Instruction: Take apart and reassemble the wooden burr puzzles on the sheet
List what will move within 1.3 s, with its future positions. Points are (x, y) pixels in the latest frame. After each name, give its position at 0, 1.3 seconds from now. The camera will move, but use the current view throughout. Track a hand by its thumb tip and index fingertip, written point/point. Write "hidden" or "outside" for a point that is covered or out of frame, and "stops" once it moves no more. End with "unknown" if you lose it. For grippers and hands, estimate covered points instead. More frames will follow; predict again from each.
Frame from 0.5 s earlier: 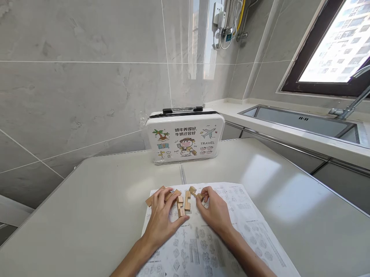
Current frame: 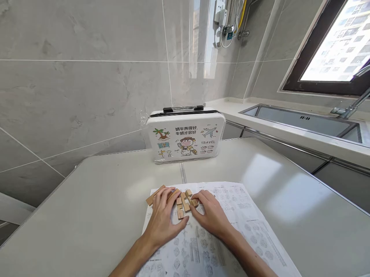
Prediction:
notched wooden puzzle bar: (180, 209) (172, 220)
notched wooden puzzle bar: (186, 202) (177, 212)
notched wooden puzzle bar: (192, 199) (182, 210)
left hand: (185, 216)/(183, 192) (150, 181)/(149, 180)

